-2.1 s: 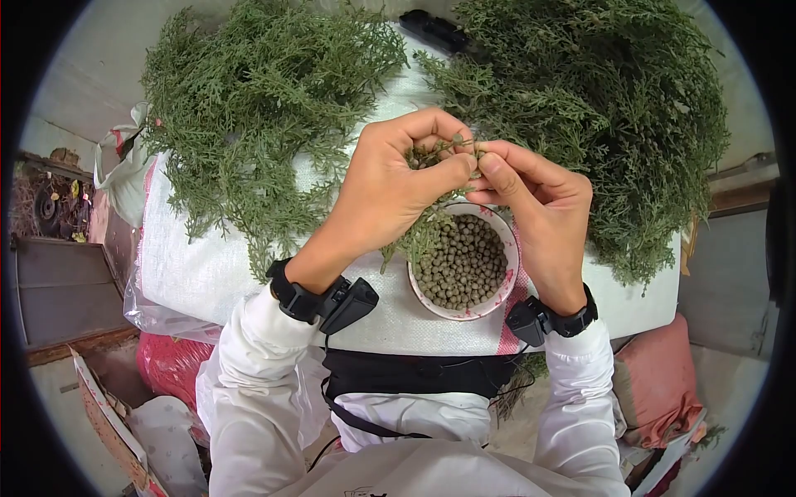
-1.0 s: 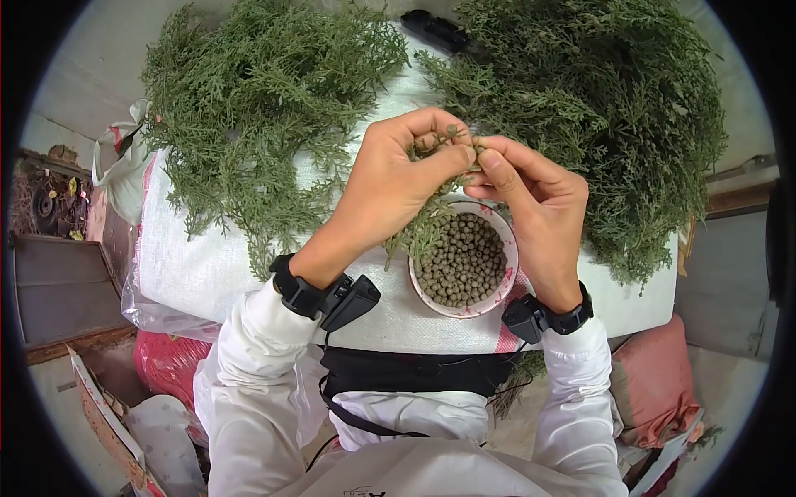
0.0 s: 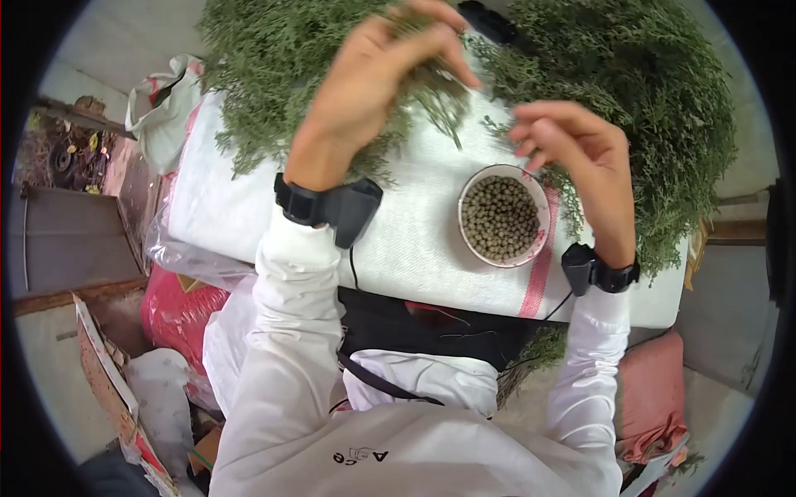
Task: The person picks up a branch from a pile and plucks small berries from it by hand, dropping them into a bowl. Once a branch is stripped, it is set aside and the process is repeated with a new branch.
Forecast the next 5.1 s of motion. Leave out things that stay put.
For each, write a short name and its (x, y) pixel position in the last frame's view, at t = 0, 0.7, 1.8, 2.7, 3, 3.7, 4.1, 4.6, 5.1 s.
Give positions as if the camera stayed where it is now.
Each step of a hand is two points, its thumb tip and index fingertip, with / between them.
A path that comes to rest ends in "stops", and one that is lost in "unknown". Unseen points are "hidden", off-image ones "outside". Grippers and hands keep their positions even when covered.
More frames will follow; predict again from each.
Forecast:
bunch of cypress sprigs with berries: (420, 77) (360, 78) (442, 103) (441, 103) (454, 111) (465, 124) (471, 127) (473, 131) (476, 133)
left hand: (455, 45)/(462, 33) (397, 31)/(396, 36) (469, 51)/(477, 61) (496, 85)/(492, 76) (509, 99)/(509, 95) (509, 115)/(505, 114) (510, 127)/(503, 125) (523, 134)/(515, 132) (518, 139)/(511, 136)
right hand: (558, 113)/(540, 87) (426, 163)/(419, 146) (504, 228)/(504, 215) (538, 127)/(531, 119) (546, 126)/(537, 109) (544, 134)/(538, 109) (538, 136)/(533, 120) (542, 131)/(530, 119) (538, 139)/(532, 124)

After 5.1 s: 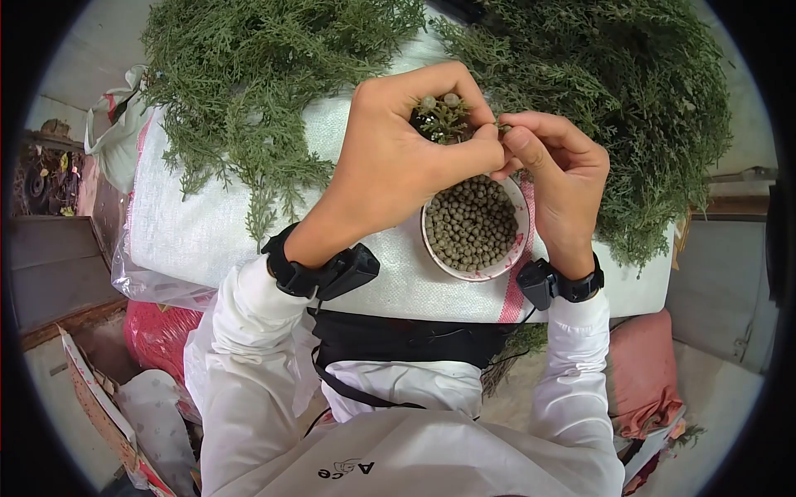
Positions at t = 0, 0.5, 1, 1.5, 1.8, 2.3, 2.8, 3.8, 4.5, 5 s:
bunch of cypress sprigs with berries: (437, 132) (440, 134) (438, 131) (433, 122) (433, 121) (429, 122) (428, 124) (405, 109) (377, 117) (393, 121)
small green cypress sprig: hidden hidden hidden hidden hidden hidden hidden hidden (462, 20) (471, 118)
left hand: (490, 137)/(481, 134) (491, 136)/(483, 133) (494, 132)/(483, 131) (486, 120)/(481, 118) (487, 125)/(482, 126) (487, 125)/(482, 126) (481, 129)/(478, 128) (463, 70)/(450, 94) (399, 35)/(398, 47) (433, 36)/(457, 43)
right hand: (515, 135)/(506, 117) (515, 137)/(508, 117) (510, 138)/(504, 118) (513, 129)/(509, 109) (511, 131)/(503, 111) (506, 136)/(497, 117) (501, 137)/(492, 115) (420, 64)/(395, 41) (502, 41)/(482, 54) (505, 167)/(494, 170)

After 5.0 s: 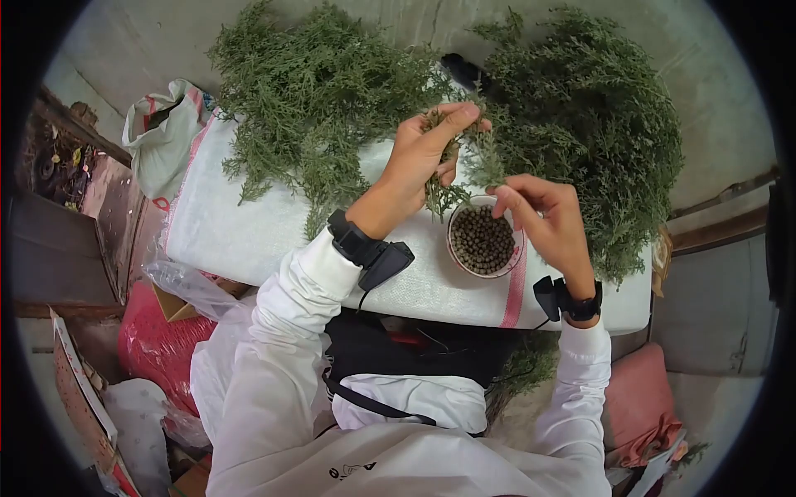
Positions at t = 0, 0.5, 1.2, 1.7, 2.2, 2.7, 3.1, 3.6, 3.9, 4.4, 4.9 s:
bunch of cypress sprigs with berries: (438, 159) (443, 159) (447, 163) (447, 159) (440, 156) (436, 142) (446, 143) (453, 158) (456, 160) (459, 163) (463, 175)
small green cypress sprig: (485, 159) (484, 180) (489, 184) (478, 188) hidden hidden hidden hidden hidden hidden hidden
left hand: (468, 109)/(478, 113) (483, 127)/(484, 129) (479, 124)/(487, 122) (471, 118)/(476, 120) (472, 120)/(470, 120) (467, 123)/(463, 125) (476, 138)/(470, 134) (485, 150)/(478, 145) (487, 150)/(482, 145) (487, 155)/(482, 150) (498, 153)/(492, 156)
right hand: (505, 189)/(498, 193) (497, 220)/(499, 229) (501, 224)/(516, 241) (488, 231)/(494, 234) (480, 241)/(480, 228) (518, 167)/(509, 163) (504, 147)/(498, 132) (499, 159)/(496, 142) (501, 158)/(495, 145) (500, 163)/(496, 151) (503, 161)/(496, 151)

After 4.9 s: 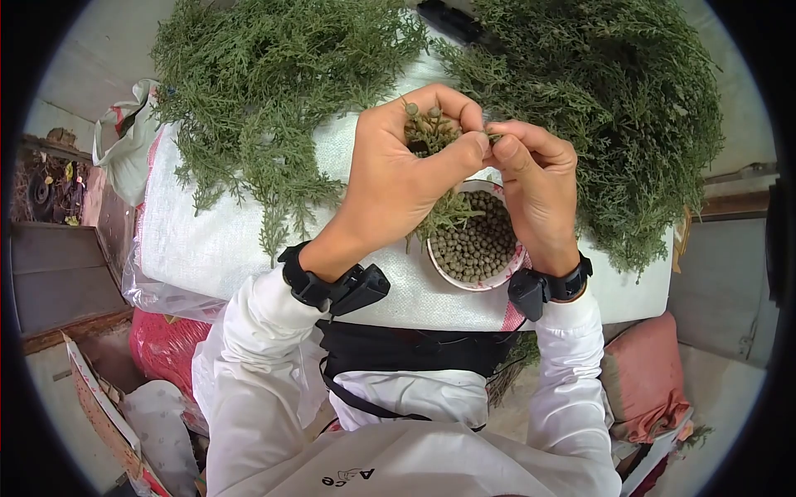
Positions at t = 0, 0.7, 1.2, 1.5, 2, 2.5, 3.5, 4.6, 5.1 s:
left hand: (487, 133)/(480, 136) (484, 140)/(480, 137) (485, 138)/(483, 141) (478, 133)/(477, 133) (487, 140)/(483, 136) (483, 131)/(480, 128) (480, 132)/(476, 128) (472, 127)/(470, 124) (470, 123)/(468, 127)
right hand: (498, 143)/(487, 127) (501, 144)/(480, 126) (498, 157)/(501, 128) (493, 154)/(496, 132) (500, 154)/(500, 133) (504, 148)/(502, 123) (502, 147)/(496, 124) (499, 145)/(494, 119) (493, 145)/(488, 123)

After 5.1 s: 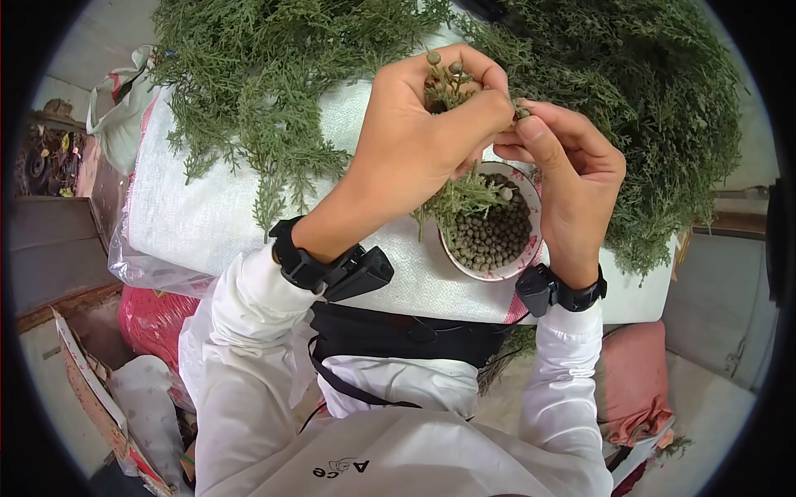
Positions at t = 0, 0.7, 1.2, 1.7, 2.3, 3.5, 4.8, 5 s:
bunch of cypress sprigs with berries: (453, 143) (452, 143) (456, 142) (389, 99) (449, 93) (363, 57) (466, 103) (457, 103)
left hand: (509, 97)/(505, 102) (513, 103)/(506, 101) (519, 105)/(509, 102) outside/(415, 14) (446, 34)/outside (354, 19)/(376, 38) (491, 32)/(503, 44) (483, 33)/(497, 40)
right hand: (528, 126)/(523, 101) (527, 129)/(525, 106) (527, 127)/(524, 104) (446, 150)/(458, 56) (439, 180)/(448, 146) outside (565, 114)/(548, 89) (542, 129)/(525, 103)

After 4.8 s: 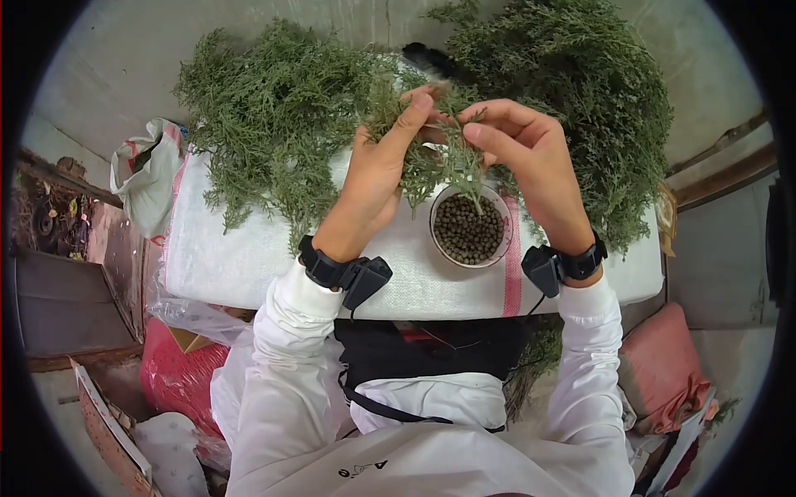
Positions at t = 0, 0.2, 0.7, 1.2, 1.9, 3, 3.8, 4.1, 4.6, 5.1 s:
bunch of cypress sprigs with berries: (420, 143) (416, 144) (425, 157) (362, 130) (413, 158) (431, 172) (436, 173) (432, 171) stops
left hand: (425, 99)/(437, 102) (422, 100)/(434, 100) (440, 119)/(442, 116) (371, 83)/(380, 82) (420, 112)/(425, 108) (455, 161)/(443, 146) (462, 162)/(443, 145) (460, 164)/(448, 148) (457, 165)/(446, 154) (453, 162)/(447, 153)
right hand: (476, 133)/(465, 122) (466, 146)/(455, 134) (468, 159)/(458, 147) (475, 209)/(468, 200) (489, 191)/(483, 189) (476, 155)/(462, 144) stops

